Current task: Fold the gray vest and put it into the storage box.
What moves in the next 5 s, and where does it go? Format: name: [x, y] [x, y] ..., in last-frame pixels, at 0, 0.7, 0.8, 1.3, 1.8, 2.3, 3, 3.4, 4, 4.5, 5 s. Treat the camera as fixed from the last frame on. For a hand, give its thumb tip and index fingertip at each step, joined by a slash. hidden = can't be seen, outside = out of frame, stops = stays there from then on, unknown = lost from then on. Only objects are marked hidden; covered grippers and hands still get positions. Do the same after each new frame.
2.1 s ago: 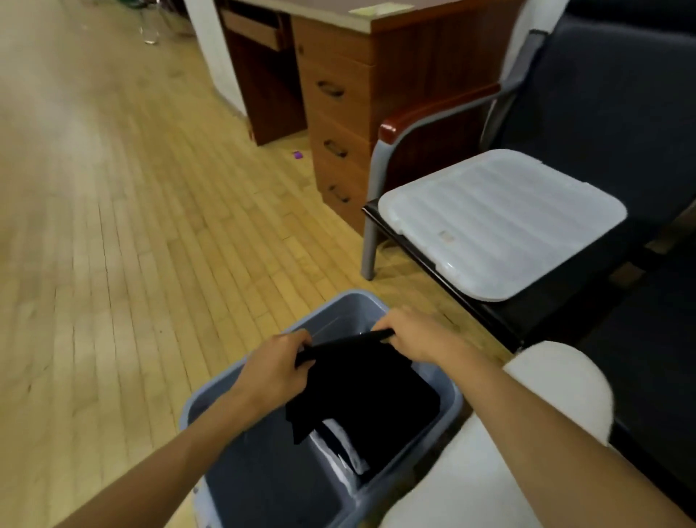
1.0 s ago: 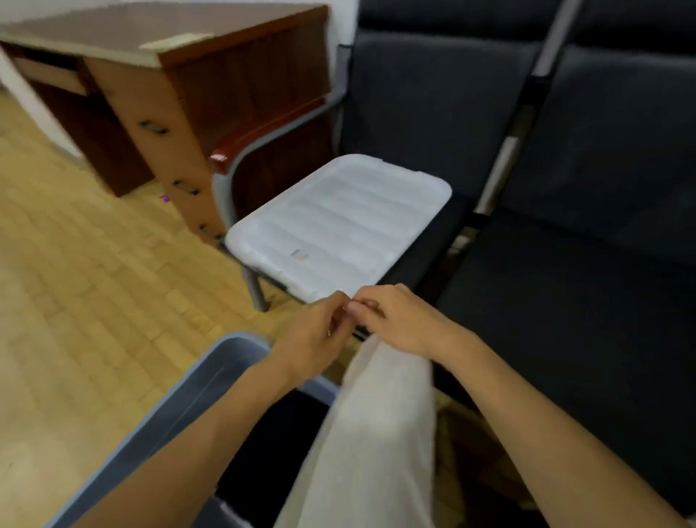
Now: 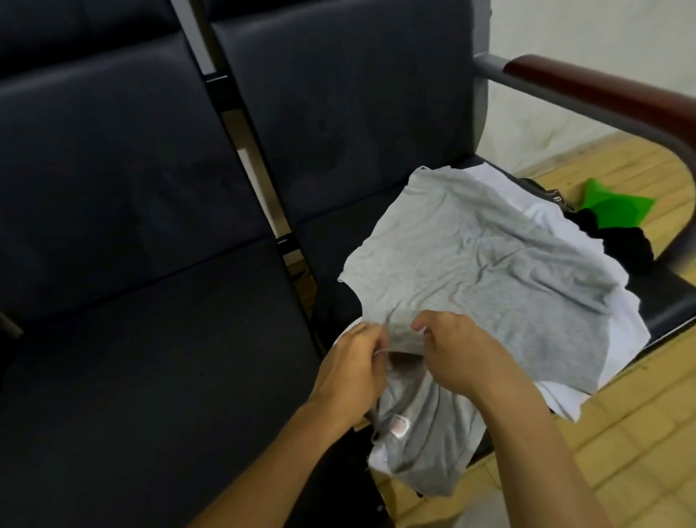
gray vest: [478, 288] [194, 432] outside hidden hidden hidden hidden hidden hidden outside [87, 503]
left hand: [378, 349]/[386, 355] outside outside outside outside outside outside unknown
right hand: [429, 342]/[412, 320] [161, 436]/[164, 470] [69, 443]/[44, 486] outside outside outside outside unknown

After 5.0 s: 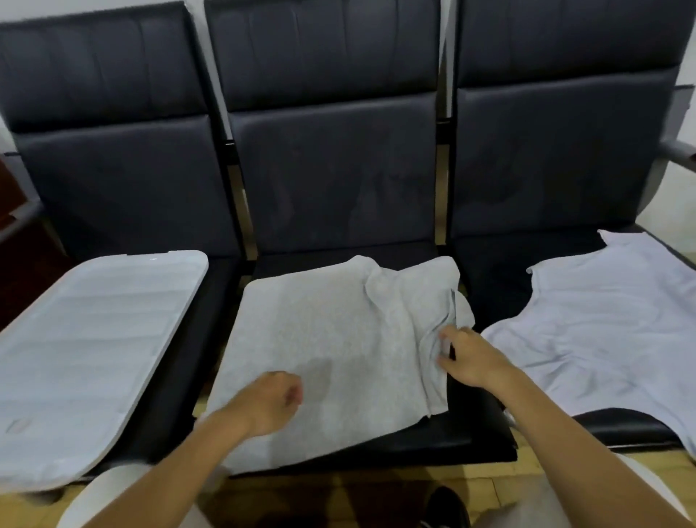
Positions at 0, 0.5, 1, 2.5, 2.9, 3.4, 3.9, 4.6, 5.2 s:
gray vest: [337, 354] [353, 327] [368, 308] [456, 310] [435, 316] [384, 323] [392, 331] [296, 296] hidden
left hand: [292, 398]/[297, 405] [467, 326]/[457, 315] [489, 322]/[490, 319] [503, 232]/[501, 225] [471, 245]/[477, 247] [365, 256]/[375, 268] [415, 274]/[410, 277] [136, 190]/[158, 191] outside
right hand: [438, 356]/[438, 347] [484, 317]/[484, 306] [482, 278]/[485, 309] [570, 298]/[563, 300] [565, 298]/[563, 313] [443, 306]/[449, 326] [459, 326]/[469, 329] [425, 194]/[419, 190] [480, 92]/[465, 128]

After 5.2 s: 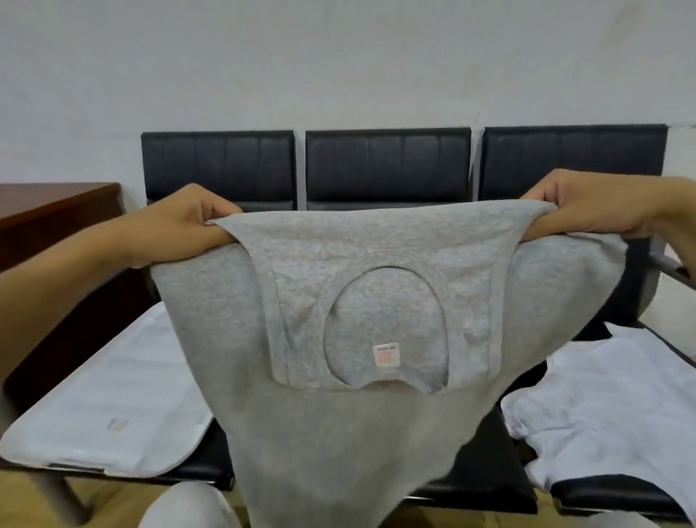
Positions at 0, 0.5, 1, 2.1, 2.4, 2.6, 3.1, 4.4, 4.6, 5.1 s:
gray vest: [375, 359] [385, 402] [390, 362] [421, 400] [454, 390] [437, 376] [396, 398] outside outside outside
left hand: [261, 228]/[269, 245] [309, 332]/[310, 338] [330, 290]/[331, 294] [449, 369]/[453, 355] [476, 343]/[486, 349] [431, 322]/[443, 327] [391, 366]/[416, 358] outside outside outside
right hand: [510, 236]/[501, 248] [448, 336]/[453, 342] [448, 298]/[441, 300] [470, 417]/[481, 420] [508, 397]/[523, 398] [466, 380]/[477, 383] [426, 405]/[438, 393] outside outside outside

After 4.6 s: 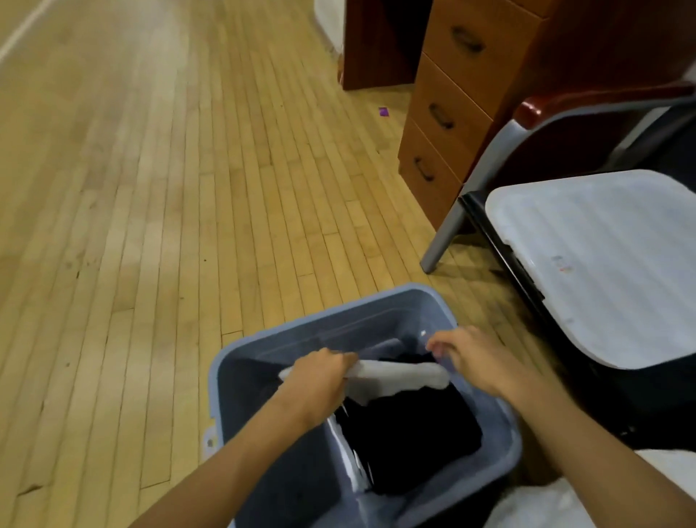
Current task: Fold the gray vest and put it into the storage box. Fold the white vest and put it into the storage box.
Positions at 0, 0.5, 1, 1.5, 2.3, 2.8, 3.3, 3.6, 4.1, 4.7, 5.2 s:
gray vest: [375, 379] [376, 395] [408, 372] [463, 459] hidden hidden hidden hidden hidden hidden hidden
left hand: [341, 373]/[350, 367] [361, 364]/[368, 372] [374, 434]/[403, 418] [513, 373]/[503, 381] unknown
right hand: [448, 353]/[425, 350] [394, 397]/[390, 394] [478, 406]/[445, 392] [535, 371]/[526, 379] unknown

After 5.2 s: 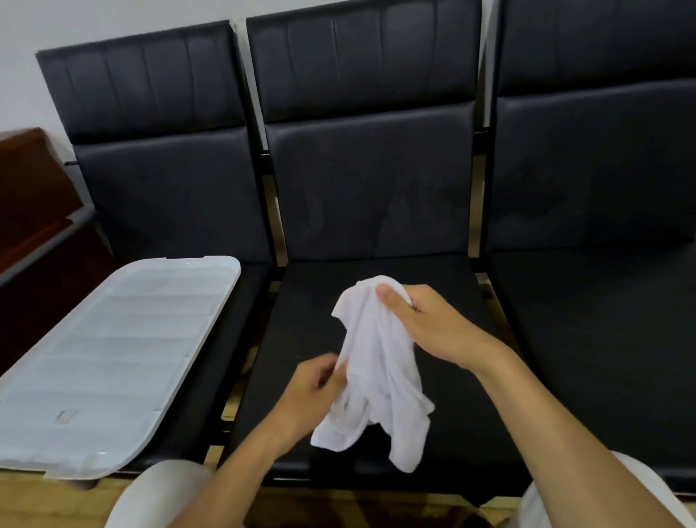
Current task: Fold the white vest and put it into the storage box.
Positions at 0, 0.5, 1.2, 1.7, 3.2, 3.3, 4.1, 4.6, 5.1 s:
white vest: [378, 370] [355, 375] [331, 273] [350, 314] [464, 359] [463, 358] [476, 349] [519, 343] [517, 360]
left hand: [350, 361]/[347, 386] [362, 294]/[383, 302] [187, 222]/[200, 214] [213, 362]/[227, 366] [514, 290]/[524, 288] [506, 291]/[523, 285] [502, 273]/[507, 264] [559, 256]/[562, 261] [596, 273]/[593, 259]
right hand: [375, 286]/[368, 313] [366, 331]/[354, 308] [464, 194]/[453, 202] [494, 364]/[508, 371] [511, 353]/[534, 336] [518, 335]/[533, 331] [554, 306]/[559, 325] [676, 304]/[677, 298] [663, 327]/[655, 324]

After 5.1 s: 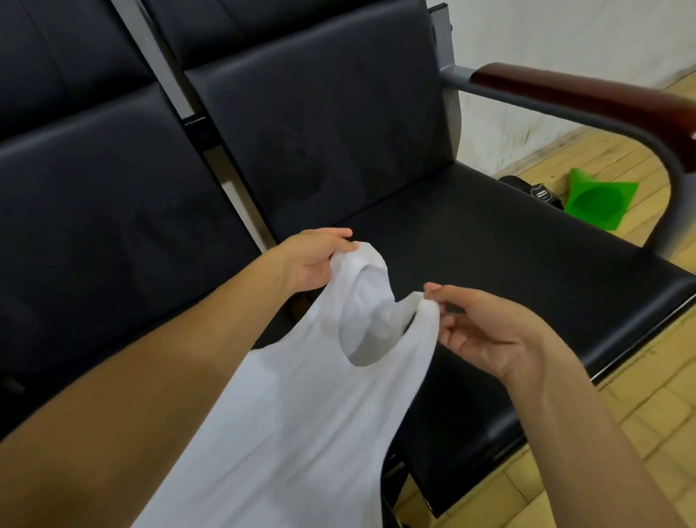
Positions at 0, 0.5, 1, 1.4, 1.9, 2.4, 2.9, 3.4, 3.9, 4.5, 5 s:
white vest: [299, 419] [302, 430] [299, 428] [315, 415] [345, 390] [298, 415] [202, 482] [229, 472] outside hidden hidden
left hand: [358, 253]/[356, 234] [355, 284]/[350, 269] [410, 314]/[419, 315] [358, 278]/[342, 276] [390, 257]/[390, 250] [357, 259]/[366, 262] [219, 346]/[244, 338] [288, 347]/[276, 343] outside unknown
right hand: [422, 298]/[419, 292] [408, 345]/[428, 333] [407, 304]/[400, 315] [429, 308]/[431, 299] [472, 310]/[475, 295] [423, 303]/[428, 309] [307, 417]/[323, 411] [323, 457]/[336, 399] [145, 391]/[204, 388] unknown

